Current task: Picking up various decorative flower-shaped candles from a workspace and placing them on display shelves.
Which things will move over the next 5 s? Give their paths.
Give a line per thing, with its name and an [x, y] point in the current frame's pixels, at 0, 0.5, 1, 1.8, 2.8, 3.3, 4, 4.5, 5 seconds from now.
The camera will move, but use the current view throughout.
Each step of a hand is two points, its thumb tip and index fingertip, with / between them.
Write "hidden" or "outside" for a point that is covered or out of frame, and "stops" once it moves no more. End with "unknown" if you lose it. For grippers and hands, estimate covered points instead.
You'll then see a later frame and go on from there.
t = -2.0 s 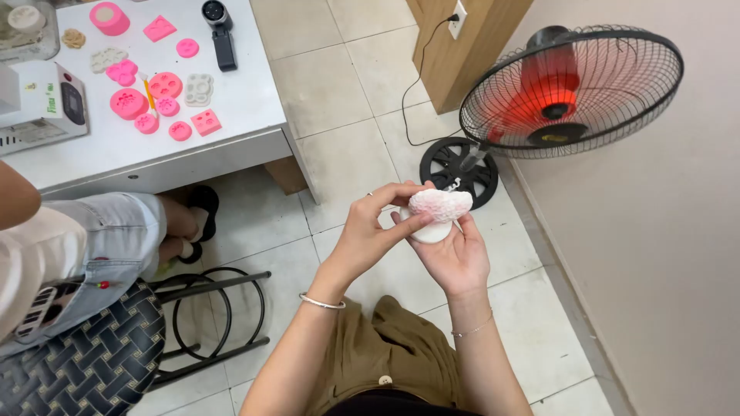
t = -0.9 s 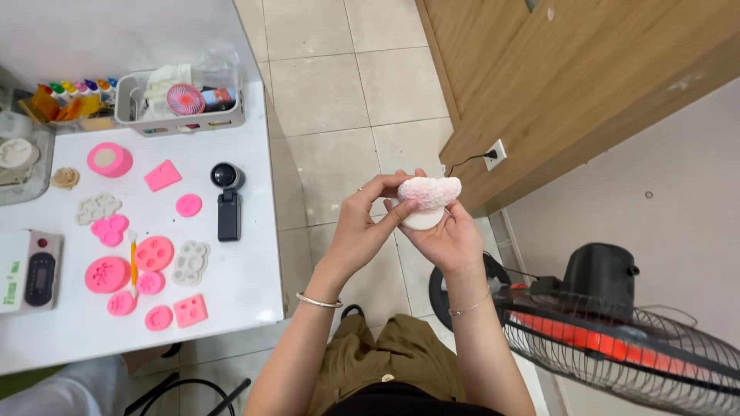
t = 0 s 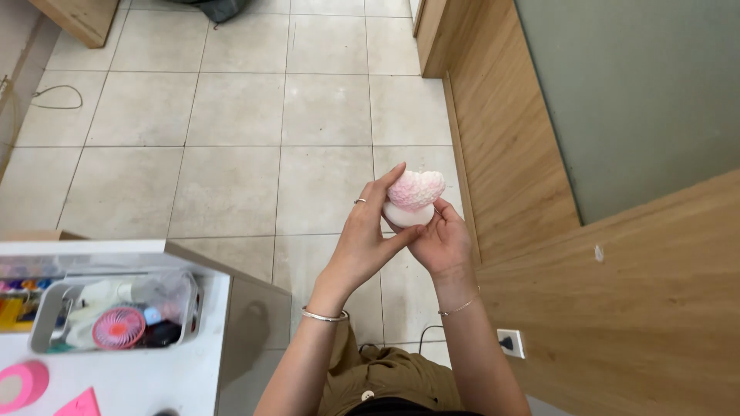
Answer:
pink and white heart-shaped candle: [414, 195] [380, 18] outside outside outside outside outside outside outside
left hand: [422, 231]/[402, 162] outside outside outside outside outside outside outside outside
right hand: [436, 200]/[412, 181] [404, 47]/[387, 29] outside outside outside outside outside outside outside

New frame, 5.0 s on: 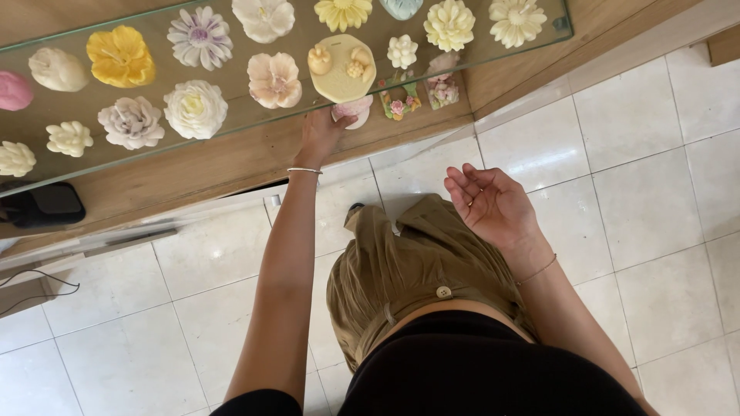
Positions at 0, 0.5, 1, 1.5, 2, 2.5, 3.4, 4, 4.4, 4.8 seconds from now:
pink and white heart-shaped candle: [353, 110] [352, 112] [352, 106] [380, 95] hidden hidden hidden hidden hidden hidden
left hand: [356, 120]/[343, 100] [355, 121]/[342, 106] [349, 125]/[334, 106] [447, 151]/[439, 126] outside outside outside outside outside outside
right hand: [479, 174]/[467, 170] [470, 180]/[456, 178] [492, 179]/[481, 177] [589, 170]/[578, 164] outside outside outside outside outside outside

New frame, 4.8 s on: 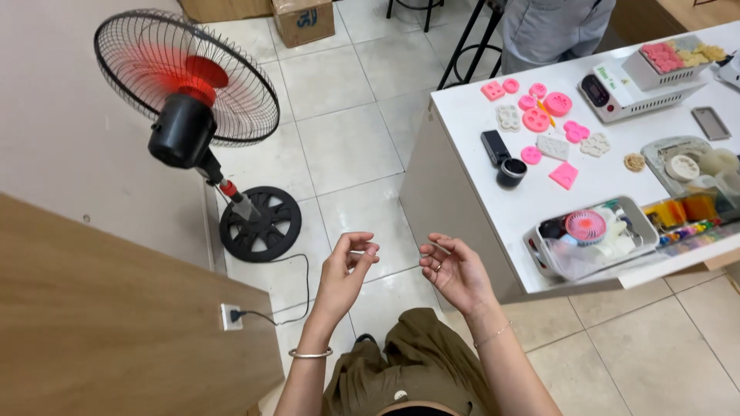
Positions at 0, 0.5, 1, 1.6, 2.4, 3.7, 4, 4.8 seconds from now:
left hand: [373, 250]/[370, 239] [343, 92]/[341, 88] [342, 9]/[341, 11] outside outside outside outside outside
right hand: [443, 241]/[433, 238] [407, 79]/[399, 81] [393, 1]/[389, 3] outside outside outside outside outside

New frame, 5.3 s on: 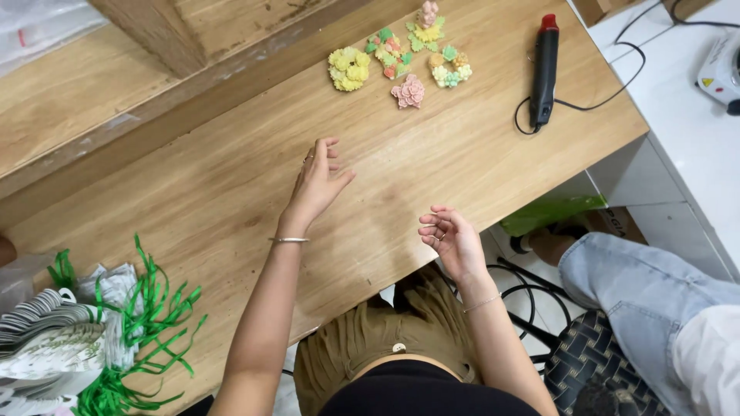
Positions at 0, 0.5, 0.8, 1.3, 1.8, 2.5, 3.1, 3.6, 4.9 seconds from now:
yellow flower bouquet candle: [348, 67] [348, 67] [355, 76] [364, 88] [368, 82] [423, 112] [491, 132] [486, 146] [502, 147]
left hand: [353, 170]/[335, 143] [355, 118]/[328, 75] [359, 98]/[344, 76] [374, 106]/[351, 74] [376, 91]/[361, 71] [437, 140]/[402, 95] [503, 181]/[491, 107] [526, 190]/[442, 118] [510, 196]/[459, 139]
right hand: [443, 212]/[436, 209] [464, 166]/[455, 166] [479, 172]/[471, 171] [479, 166]/[469, 165] [461, 174]/[452, 173] [465, 118]/[432, 113] [525, 100]/[483, 74] [533, 133]/[471, 113] [557, 142]/[500, 110]

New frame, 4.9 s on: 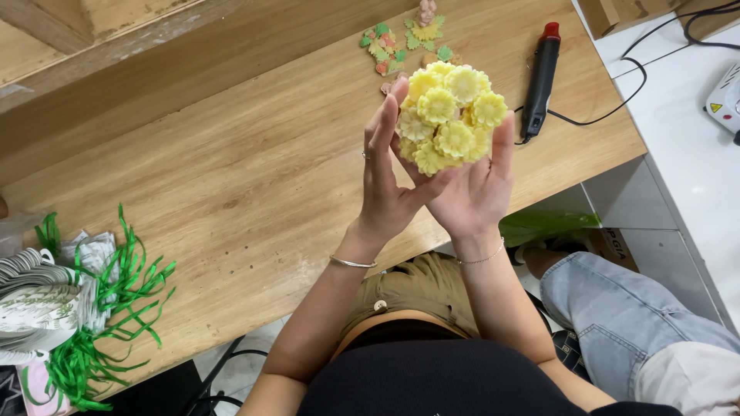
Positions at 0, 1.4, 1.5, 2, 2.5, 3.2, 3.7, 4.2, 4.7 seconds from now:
yellow flower bouquet candle: [449, 117] [375, 162] [355, 181] [230, 396] outside outside outside outside outside
left hand: [454, 170]/[391, 98] [389, 192]/[306, 167] [377, 210]/[298, 185] [313, 408]/outside outside outside outside outside outside
right hand: [513, 119]/[457, 82] [374, 112]/[344, 135] [363, 133]/[318, 144] [230, 339]/[175, 381] outside outside outside outside outside

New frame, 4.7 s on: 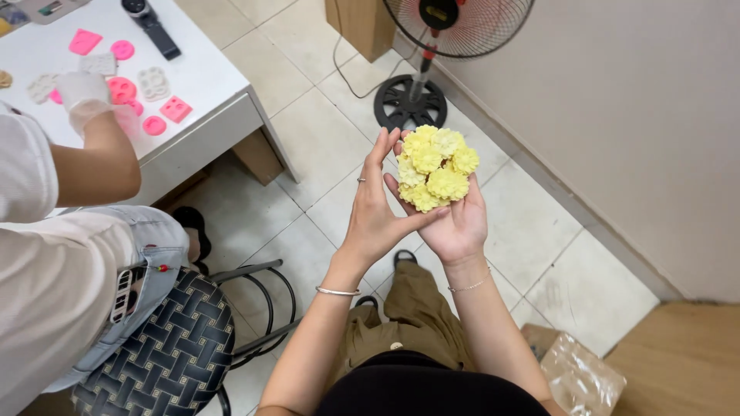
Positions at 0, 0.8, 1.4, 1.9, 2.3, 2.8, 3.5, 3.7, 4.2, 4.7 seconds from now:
yellow flower bouquet candle: [436, 168] outside outside outside outside outside outside outside outside outside
left hand: [444, 213]/[383, 129] outside outside outside outside outside outside outside outside outside
right hand: [470, 159]/[429, 130] outside outside outside outside outside outside outside outside outside

